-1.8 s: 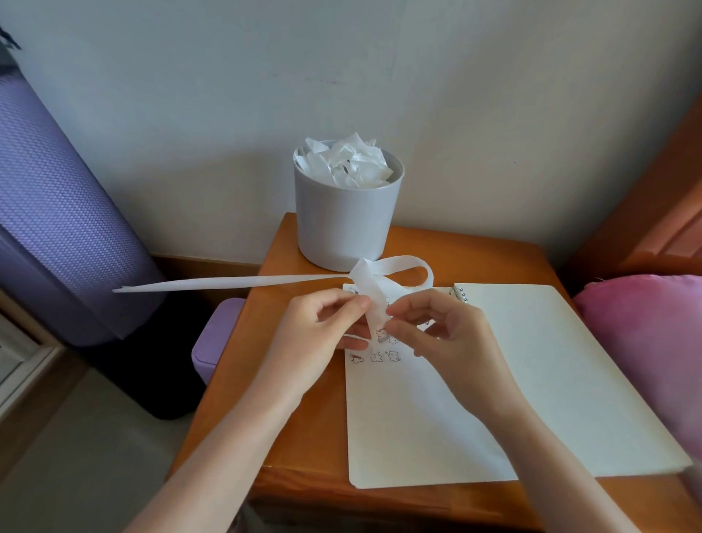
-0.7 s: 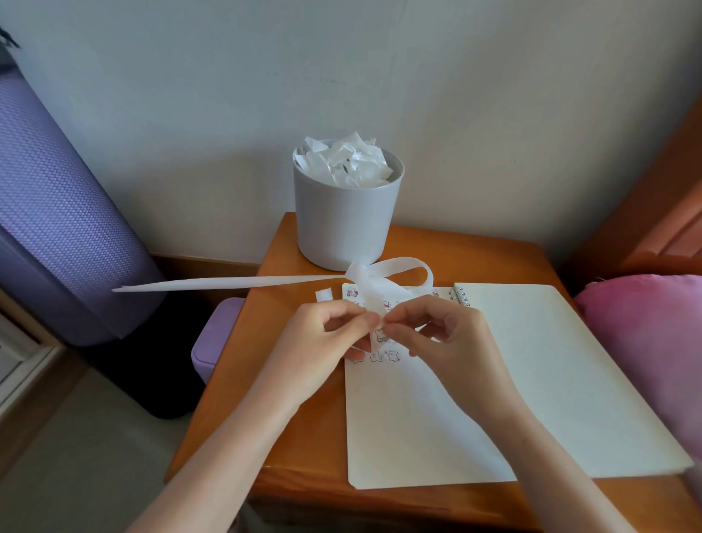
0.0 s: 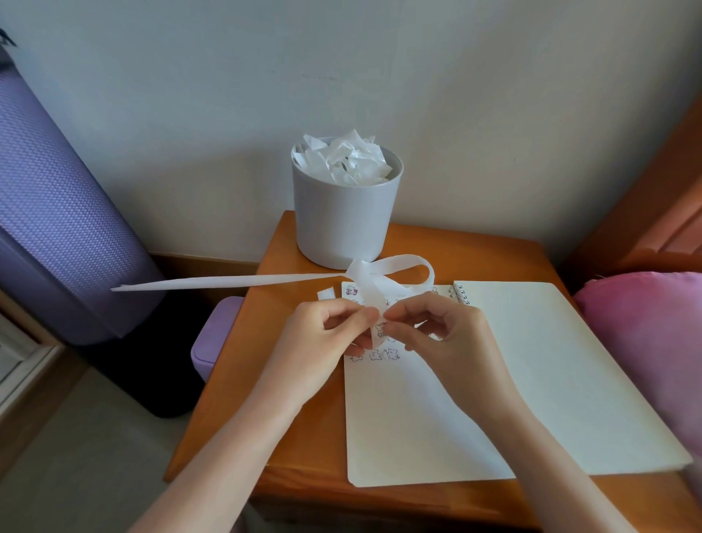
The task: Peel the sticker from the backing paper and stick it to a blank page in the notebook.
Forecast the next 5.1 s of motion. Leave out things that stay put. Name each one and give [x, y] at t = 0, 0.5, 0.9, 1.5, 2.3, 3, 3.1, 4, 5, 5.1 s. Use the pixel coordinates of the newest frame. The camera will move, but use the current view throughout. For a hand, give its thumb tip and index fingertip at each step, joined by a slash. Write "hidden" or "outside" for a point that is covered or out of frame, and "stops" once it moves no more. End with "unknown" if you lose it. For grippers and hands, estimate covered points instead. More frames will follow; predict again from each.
small cartoon sticker: hidden [383, 329] [419, 346] [413, 354] hidden hidden hidden [414, 357] stops
left hand: [380, 304]/[388, 313] [376, 308]/[384, 315] [366, 310]/[375, 316] [362, 309]/[371, 318] [358, 307]/[366, 314] [358, 306]/[365, 312] [359, 307]/[366, 312] [386, 312]/[389, 317] [381, 301]/[387, 314] [383, 304]/[389, 313]
right hand: [382, 326]/[382, 316] [383, 326]/[387, 324] [414, 335]/[419, 338] [411, 343]/[411, 346] [379, 341]/[400, 337] [381, 343]/[397, 336] [393, 339]/[398, 335] [403, 312]/[405, 311] [389, 323]/[385, 313] [389, 321]/[386, 307]

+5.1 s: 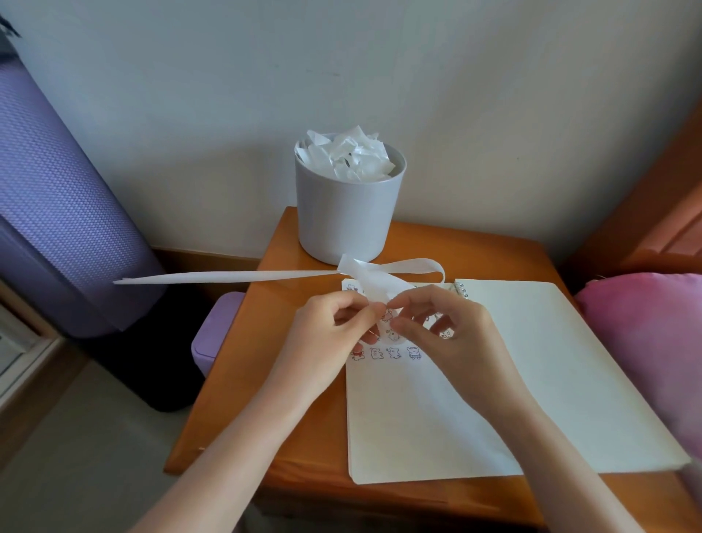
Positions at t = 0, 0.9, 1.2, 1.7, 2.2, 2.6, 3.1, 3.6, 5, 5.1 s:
small reddish cartoon sticker: hidden [390, 326] [392, 328] [407, 314] [436, 348] [434, 351] [433, 352] hidden [433, 353] [433, 353]
left hand: [384, 300]/[390, 309] [386, 298]/[395, 311] [386, 301]/[393, 315] [383, 302]/[390, 317] [378, 310]/[387, 322] [380, 310]/[387, 322] [379, 311]/[388, 324] [379, 311]/[388, 325] [397, 311]/[404, 318] [397, 311]/[403, 319]
right hand: [391, 317]/[388, 304] [390, 322]/[388, 313] [392, 325]/[392, 320] [411, 311]/[414, 316] [434, 336]/[435, 341] [430, 341]/[434, 344] [426, 344]/[431, 346] [425, 344]/[439, 332] [405, 323]/[404, 318] [406, 323]/[406, 321]

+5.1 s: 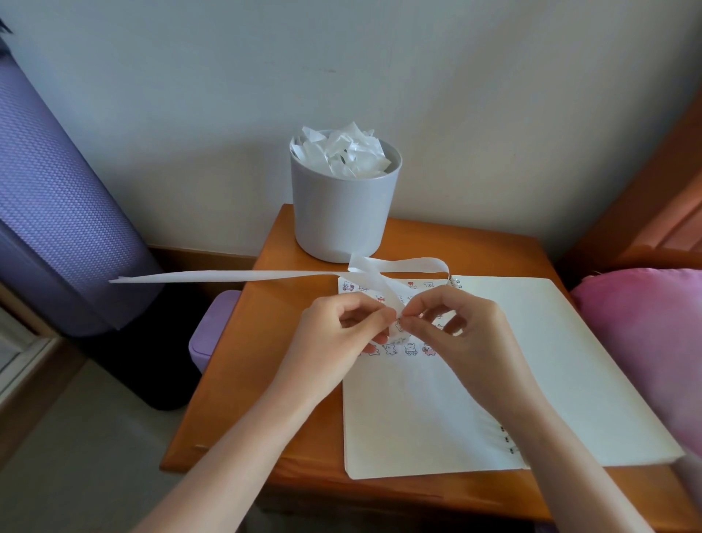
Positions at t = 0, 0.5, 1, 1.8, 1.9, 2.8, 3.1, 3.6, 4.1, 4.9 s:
small cartoon sticker: [398, 325] [411, 327] [453, 342] [449, 348] [449, 348] [448, 348] [448, 348] hidden hidden hidden
left hand: [393, 308]/[399, 316] [388, 305]/[394, 314] [386, 316]/[393, 325] [385, 316]/[391, 326] [385, 316]/[391, 326] [385, 317]/[391, 330] [386, 305]/[392, 315] [380, 292]/[391, 300] [389, 304]/[396, 310] [390, 305]/[396, 313]
right hand: [402, 320]/[402, 317] [409, 317]/[413, 320] [447, 332]/[452, 335] [442, 336]/[447, 338] [441, 338]/[445, 339] [450, 335]/[454, 327] [452, 297]/[450, 297] [400, 321]/[405, 315] [401, 317]/[396, 312] [395, 323]/[395, 320]

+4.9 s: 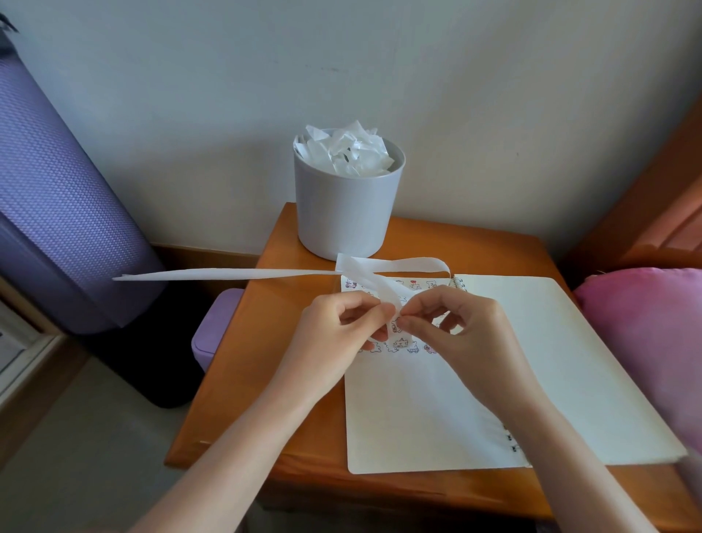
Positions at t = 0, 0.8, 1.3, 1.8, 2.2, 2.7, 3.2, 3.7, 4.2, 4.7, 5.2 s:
small round cartoon sticker: [398, 326] [363, 362] [355, 366] stops
small round cartoon sticker: hidden hidden hidden hidden hidden hidden hidden hidden hidden [383, 324] [378, 345]
left hand: [393, 303]/[399, 311] [364, 286]/[370, 292] [363, 286]/[370, 294] [362, 286]/[371, 296] [362, 283]/[369, 289] [377, 287]/[387, 298] [381, 294]/[389, 300] [381, 295]/[388, 304] [381, 294]/[391, 303] [379, 295]/[386, 306] [364, 291]/[374, 298]
right hand: [399, 321]/[398, 318] [364, 354]/[364, 356] [357, 357]/[358, 360] [359, 356]/[370, 341] [378, 317]/[387, 305] [386, 313]/[387, 304] [386, 314]/[387, 303] [387, 318]/[386, 313] [387, 316]/[385, 309] [386, 317]/[385, 315] [378, 337]/[380, 342]

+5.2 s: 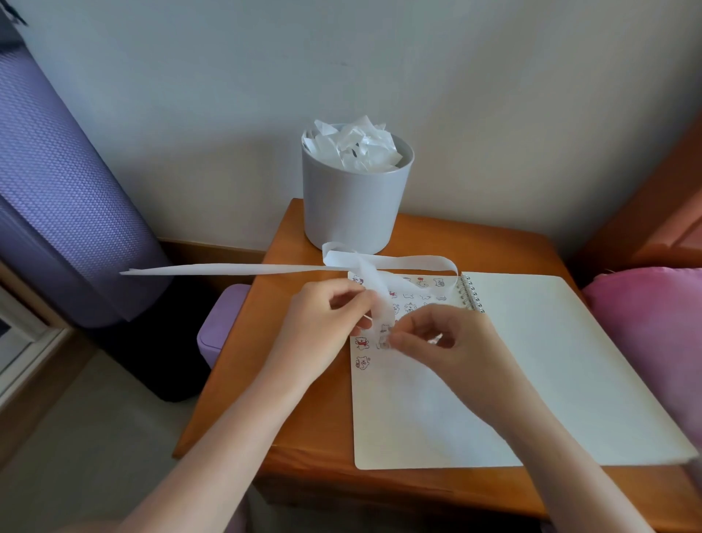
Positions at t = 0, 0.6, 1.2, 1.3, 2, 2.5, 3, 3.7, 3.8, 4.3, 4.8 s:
long white backing paper strip: [365, 270] [365, 271] [365, 271] [364, 270] [364, 271] [364, 272] [366, 273] [371, 274] [371, 274] [379, 274] [373, 273]
small round cartoon sticker: [386, 342] [384, 362] stops
small dark red cartoon sticker: hidden hidden hidden hidden hidden hidden hidden hidden hidden [395, 330] [408, 350]
left hand: [371, 287]/[381, 295] [372, 296]/[382, 306] [370, 293]/[379, 306] [369, 293]/[378, 304] [370, 296]/[379, 308] [370, 296]/[379, 308] [372, 289]/[381, 297] [395, 301]/[401, 310] [397, 303]/[402, 312] [396, 304]/[403, 315] [383, 302]/[389, 311]
right hand: [386, 333]/[387, 338] [381, 353]/[384, 354] [391, 343]/[396, 341] [377, 340]/[398, 336] [375, 353]/[397, 335] [363, 339]/[396, 329] [392, 323]/[396, 316] [398, 317]/[396, 310] [398, 318]/[397, 311] [396, 323]/[400, 320] [405, 344]/[410, 346]

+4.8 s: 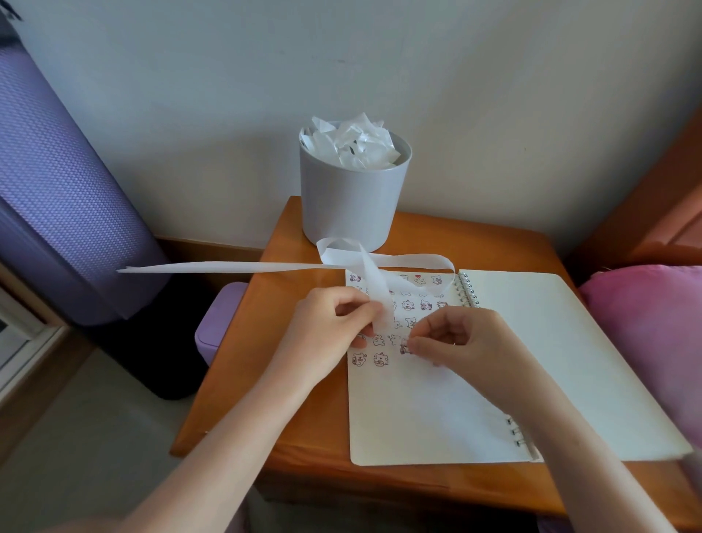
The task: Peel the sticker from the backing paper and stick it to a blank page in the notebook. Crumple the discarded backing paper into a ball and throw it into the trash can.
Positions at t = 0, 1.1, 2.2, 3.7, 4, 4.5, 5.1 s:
long white backing paper strip: [371, 270] [374, 270] [376, 263] [370, 272] [389, 286] [394, 288] [371, 293]
left hand: [381, 300]/[386, 308] [382, 302]/[385, 317] [381, 303]/[377, 292] [365, 260]/[371, 257] [406, 273]/[400, 273] [409, 263]/[410, 243] [391, 262]/[393, 262]
right hand: [403, 341]/[407, 343] [397, 352]/[404, 351] [421, 285]/[425, 263] [407, 299]/[402, 294] [401, 298]/[397, 290] [396, 274]/[400, 273] [400, 275]/[383, 261]

